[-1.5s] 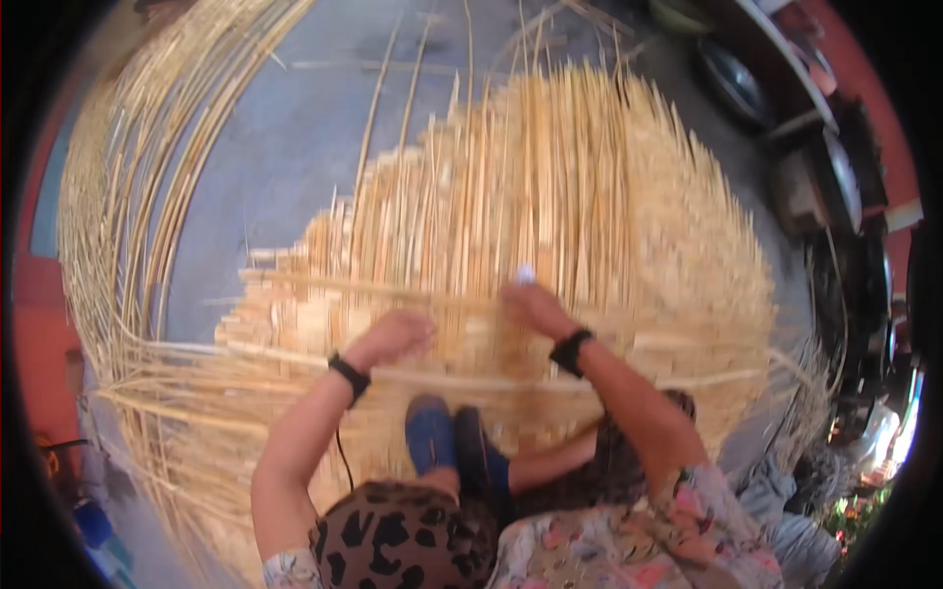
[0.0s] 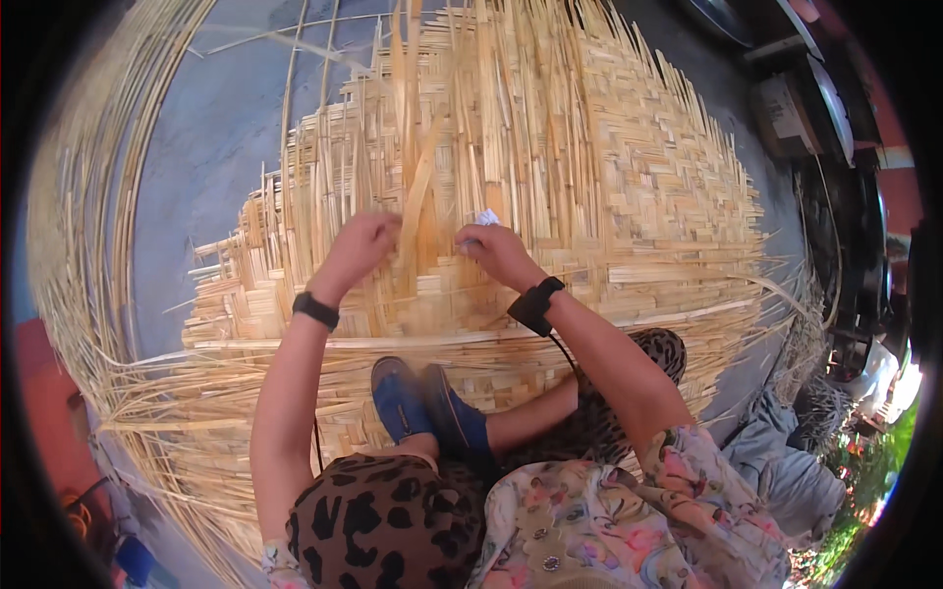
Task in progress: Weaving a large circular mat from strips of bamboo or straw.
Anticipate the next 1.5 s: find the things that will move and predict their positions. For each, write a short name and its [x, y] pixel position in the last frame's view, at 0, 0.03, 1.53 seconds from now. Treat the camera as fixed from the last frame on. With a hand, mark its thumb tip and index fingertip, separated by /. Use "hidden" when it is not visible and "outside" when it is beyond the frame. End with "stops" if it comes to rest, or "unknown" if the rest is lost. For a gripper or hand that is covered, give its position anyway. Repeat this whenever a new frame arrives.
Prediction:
bunch of flat bamboo strips: [408, 155] [403, 159] [322, 211]
left hand: [390, 228]/[395, 223] [387, 248]/[394, 245] [351, 258]/[358, 249]
right hand: [462, 249]/[457, 241] [464, 248]/[458, 239] [378, 216]/[388, 204]

